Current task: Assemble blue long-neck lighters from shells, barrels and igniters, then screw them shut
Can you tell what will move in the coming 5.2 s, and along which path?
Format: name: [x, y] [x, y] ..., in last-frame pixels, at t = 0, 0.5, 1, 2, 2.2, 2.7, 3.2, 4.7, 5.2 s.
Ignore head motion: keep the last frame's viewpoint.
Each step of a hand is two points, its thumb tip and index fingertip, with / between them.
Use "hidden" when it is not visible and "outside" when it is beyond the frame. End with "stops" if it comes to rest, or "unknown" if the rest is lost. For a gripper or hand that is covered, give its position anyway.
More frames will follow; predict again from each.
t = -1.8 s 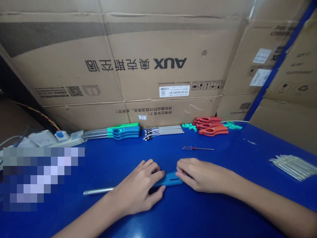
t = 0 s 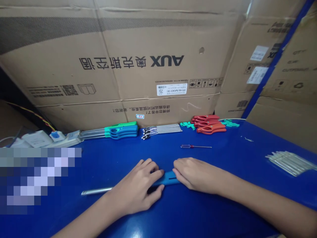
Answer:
small purple-red screwdriver: [192, 146] [192, 146] [190, 147] [178, 151] [176, 151] [178, 152] [178, 154] [178, 157] [185, 155]
right hand: [175, 171]/[179, 176] [175, 170]/[179, 176] [192, 149]/[191, 149] [178, 152]/[178, 152] [178, 152]/[178, 153] [177, 157]/[176, 138] [179, 159]/[175, 141] [184, 159]/[175, 145] [176, 159]/[184, 153]

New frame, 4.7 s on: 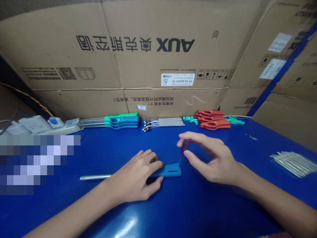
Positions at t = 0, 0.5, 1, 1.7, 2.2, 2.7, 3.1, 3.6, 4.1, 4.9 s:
blue long-neck lighter: [165, 171] [165, 171] [166, 171] [165, 178] [165, 176] [165, 178] [165, 177] [166, 178] stops
small purple-red screwdriver: [183, 150] [190, 149] [187, 151] [182, 154] [189, 153] [187, 153] [189, 152] [185, 153] [187, 153] [187, 151]
left hand: [162, 178]/[164, 171] [162, 177]/[164, 170] [161, 179]/[163, 172] [192, 169]/[181, 163] [192, 167]/[187, 164] [194, 169]/[187, 162] [190, 163]/[186, 162] [193, 167]/[187, 163] [189, 164]/[186, 166] [188, 164]/[188, 169]
right hand: [188, 153]/[180, 137] [179, 153]/[189, 147] [190, 149]/[195, 153] [191, 156]/[189, 155] [195, 152]/[189, 146] [185, 145]/[198, 149] [192, 153]/[189, 146] [189, 147]/[200, 152] [191, 150]/[194, 152] [194, 152]/[197, 153]

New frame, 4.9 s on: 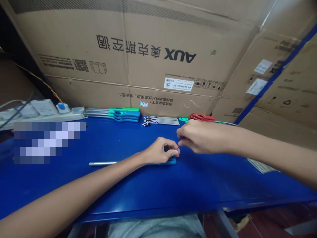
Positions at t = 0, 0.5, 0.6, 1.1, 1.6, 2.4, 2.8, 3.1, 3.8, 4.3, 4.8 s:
right hand: [185, 142]/[187, 144] [181, 145]/[184, 143] [186, 144]/[184, 145] [178, 144]/[188, 147] [189, 141]/[187, 145] [178, 140]/[185, 142] [188, 136]/[186, 140] [180, 137]/[189, 140] [185, 140]/[180, 138] [180, 136]/[189, 139] [182, 142]/[183, 140]

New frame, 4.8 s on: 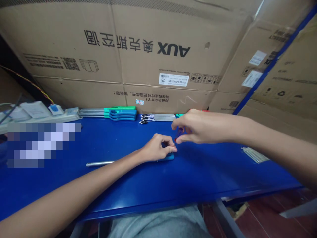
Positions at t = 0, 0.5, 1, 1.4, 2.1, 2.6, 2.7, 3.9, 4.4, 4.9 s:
right hand: [178, 137]/[179, 136] [180, 137]/[183, 138] [178, 136]/[184, 140] [182, 136]/[177, 136] [179, 136]/[184, 139] [177, 137]/[182, 140] [177, 137]/[182, 140] [177, 143]/[183, 144] [181, 142]/[179, 146] [180, 145]/[178, 147]

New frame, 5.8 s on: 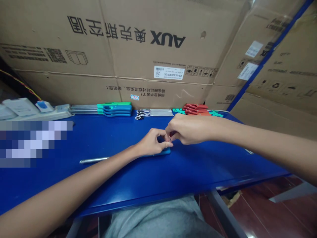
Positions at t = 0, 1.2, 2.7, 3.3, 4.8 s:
blue long-neck lighter: [158, 153] [158, 153] [158, 153] [158, 153] [154, 144]
small purple-red screwdriver: [171, 136] [172, 133] [171, 136] [170, 135] [171, 127]
left hand: [173, 145]/[169, 145] [173, 144]/[167, 146] [172, 145]/[168, 147] [172, 145]/[168, 147] [156, 149]/[155, 141]
right hand: [177, 138]/[174, 144] [179, 131]/[175, 135] [175, 138]/[179, 142] [174, 138]/[178, 141] [171, 130]/[169, 129]

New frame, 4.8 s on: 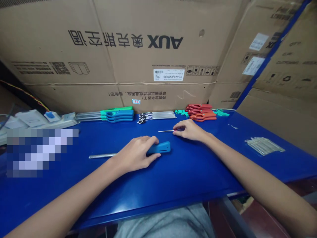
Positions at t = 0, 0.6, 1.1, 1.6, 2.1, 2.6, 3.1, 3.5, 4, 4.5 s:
small purple-red screwdriver: [174, 130] [173, 131] [172, 133] [172, 133] [172, 133] [173, 129] [171, 132] [169, 134] [165, 134] [166, 135]
left hand: [159, 154]/[157, 146] [158, 151]/[155, 145] [157, 145]/[160, 144] [158, 147]/[162, 145] [157, 148]/[161, 147] [162, 154]/[163, 148] [163, 156]/[163, 148] [164, 155]/[164, 149] [162, 158]/[164, 148] [164, 156]/[164, 148]
right hand: [174, 133]/[172, 132] [174, 133]/[172, 133] [174, 134]/[172, 133] [174, 135]/[173, 133] [174, 135]/[172, 134] [174, 130]/[172, 123] [171, 132]/[171, 127] [170, 134]/[164, 124] [168, 137]/[158, 123] [168, 138]/[162, 126]

